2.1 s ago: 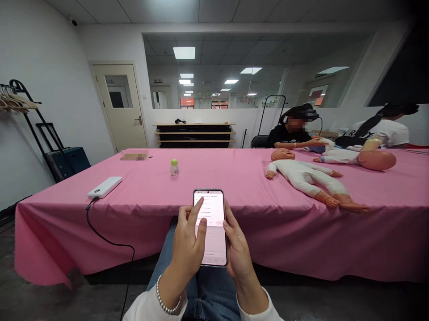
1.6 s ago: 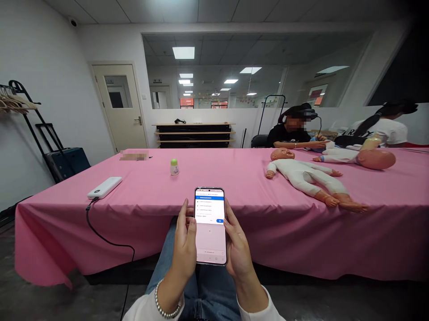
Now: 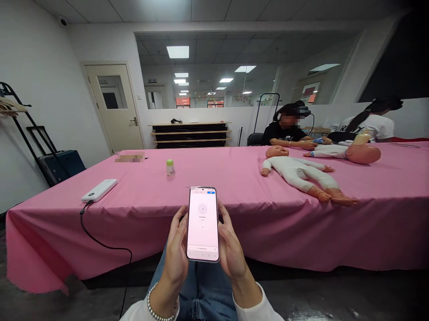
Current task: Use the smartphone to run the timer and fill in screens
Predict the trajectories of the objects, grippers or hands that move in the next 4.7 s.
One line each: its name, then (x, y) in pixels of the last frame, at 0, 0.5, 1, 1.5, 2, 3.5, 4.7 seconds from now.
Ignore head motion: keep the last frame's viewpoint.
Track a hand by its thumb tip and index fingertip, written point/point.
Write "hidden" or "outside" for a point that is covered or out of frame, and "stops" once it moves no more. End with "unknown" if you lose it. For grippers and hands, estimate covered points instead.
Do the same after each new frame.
left hand: (184, 218)/(184, 206) (191, 234)/(187, 206) (190, 240)/(187, 207) (191, 241)/(190, 206) (194, 253)/(190, 205) (198, 255)/(192, 205) (192, 261)/(192, 206)

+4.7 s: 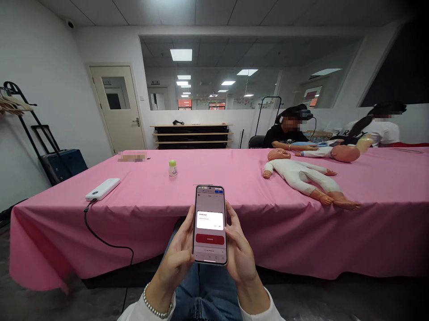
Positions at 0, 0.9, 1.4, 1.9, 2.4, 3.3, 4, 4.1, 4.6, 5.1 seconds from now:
left hand: (196, 260)/(195, 205) (197, 258)/(195, 205) (199, 255)/(196, 205) (200, 256)/(196, 205) stops

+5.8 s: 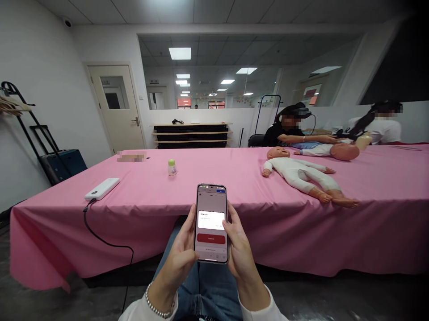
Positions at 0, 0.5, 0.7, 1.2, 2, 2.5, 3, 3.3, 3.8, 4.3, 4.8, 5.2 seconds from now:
right hand: (225, 217)/(225, 200) (227, 215)/(226, 200) (222, 219)/(225, 201) (226, 217)/(226, 201) (230, 218)/(225, 201) (225, 249)/(220, 199) (232, 250)/(221, 199) (226, 251)/(220, 200) (221, 228)/(222, 199) (224, 222)/(222, 200) (223, 223)/(222, 200) (227, 221)/(221, 199)

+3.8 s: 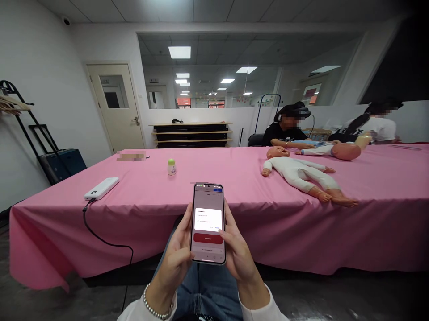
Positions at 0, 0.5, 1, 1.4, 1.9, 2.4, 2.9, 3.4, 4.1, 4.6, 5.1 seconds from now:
left hand: (195, 255)/(191, 204) (197, 254)/(192, 205) (198, 253)/(192, 206) (198, 252)/(191, 205) (201, 247)/(190, 205) (201, 244)/(191, 204) (200, 241)/(190, 204) (200, 239)/(188, 205) (193, 224)/(197, 209) (191, 220)/(195, 206) (191, 216)/(190, 201)
right hand: (221, 227)/(221, 199) (223, 222)/(221, 199) (222, 223)/(221, 200) (226, 220)/(221, 199) (225, 221)/(220, 199) (214, 227)/(221, 199) (222, 221)/(220, 199) (224, 219)/(222, 200) (221, 221)/(219, 201) stops

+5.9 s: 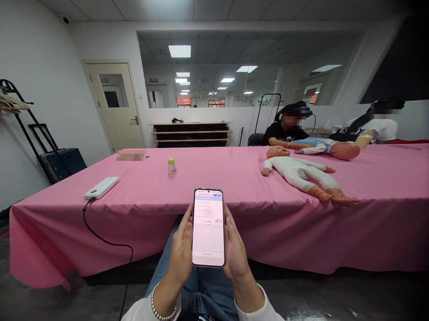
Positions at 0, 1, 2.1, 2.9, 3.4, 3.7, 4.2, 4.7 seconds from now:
left hand: (190, 220)/(191, 203) (191, 219)/(191, 204) (192, 218)/(193, 202) (192, 218)/(194, 202) (192, 220)/(195, 203) (196, 245)/(198, 205) (203, 247)/(199, 203) (194, 252)/(198, 205)

